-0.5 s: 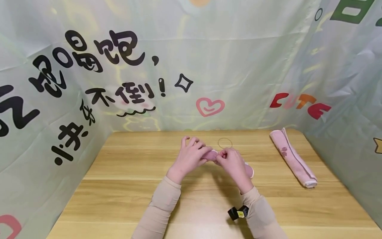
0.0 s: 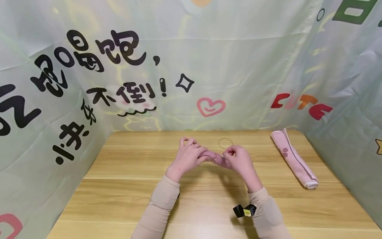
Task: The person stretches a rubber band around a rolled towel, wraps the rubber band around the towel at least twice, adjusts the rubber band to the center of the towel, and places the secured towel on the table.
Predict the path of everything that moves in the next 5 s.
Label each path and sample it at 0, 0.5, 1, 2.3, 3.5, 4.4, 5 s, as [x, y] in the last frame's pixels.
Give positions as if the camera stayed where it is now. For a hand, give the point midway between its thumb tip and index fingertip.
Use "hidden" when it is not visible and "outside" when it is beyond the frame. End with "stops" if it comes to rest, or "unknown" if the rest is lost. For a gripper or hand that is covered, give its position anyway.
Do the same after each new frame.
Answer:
right hand: [229, 155] [217, 159] [216, 160] [223, 159] [218, 160] [228, 159] [225, 154]

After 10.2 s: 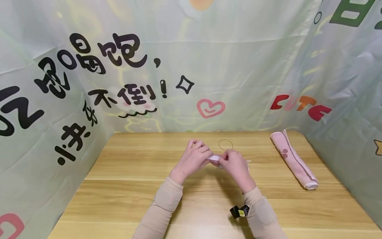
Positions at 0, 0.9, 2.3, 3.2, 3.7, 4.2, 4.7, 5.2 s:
dark pink rolled towel: [216, 160] [216, 155] [217, 147] [217, 148] [217, 151] [215, 149] stops
left hand: [215, 159] [211, 153] stops
right hand: [226, 161] [225, 156] [229, 151] [226, 150] [225, 152] [222, 153] [222, 152] [226, 151]

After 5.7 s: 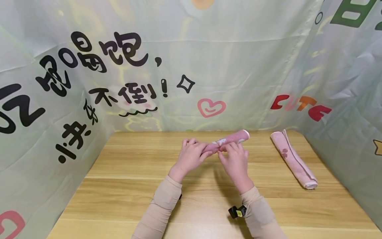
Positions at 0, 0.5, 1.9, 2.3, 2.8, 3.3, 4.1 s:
dark pink rolled towel: [216, 145] [217, 147] [215, 151] [215, 151] [215, 149] [211, 146] [194, 138]
thin rubber band: [218, 145] [219, 147] [217, 151] [217, 151] [217, 149] [212, 146] [196, 138]
left hand: [214, 151] [216, 153] [211, 151] [211, 150] [209, 148] [197, 144] [182, 138]
right hand: [223, 152] [224, 152] [222, 150] [221, 151] [226, 150] [226, 148] [210, 140]

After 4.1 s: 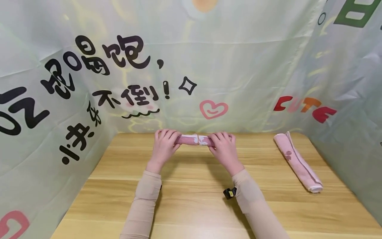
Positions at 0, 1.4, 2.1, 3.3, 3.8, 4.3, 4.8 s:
dark pink rolled towel: [196, 140] [189, 142] [188, 146] [188, 150] stops
thin rubber band: [198, 139] [191, 142] [190, 146] [190, 150] stops
left hand: [184, 139] [180, 142] [179, 148] [179, 150] [182, 147] [184, 143] [192, 140]
right hand: [212, 141] [204, 144] [203, 147] [205, 149] [207, 148] [218, 149] [233, 151]

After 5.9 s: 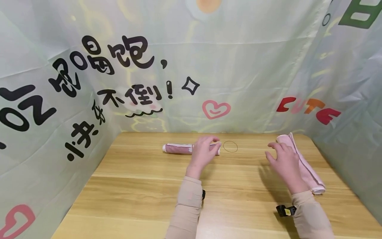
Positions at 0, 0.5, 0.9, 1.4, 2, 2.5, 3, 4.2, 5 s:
thin rubber band: [230, 146] [230, 146] hidden hidden hidden hidden hidden hidden [242, 148]
left hand: [224, 142] [236, 146] [242, 148] [246, 147] [248, 147] [243, 150] [240, 152] [245, 151] [248, 145]
right hand: [272, 149] [288, 146] [296, 145] [299, 147] [297, 153] [296, 153] unknown

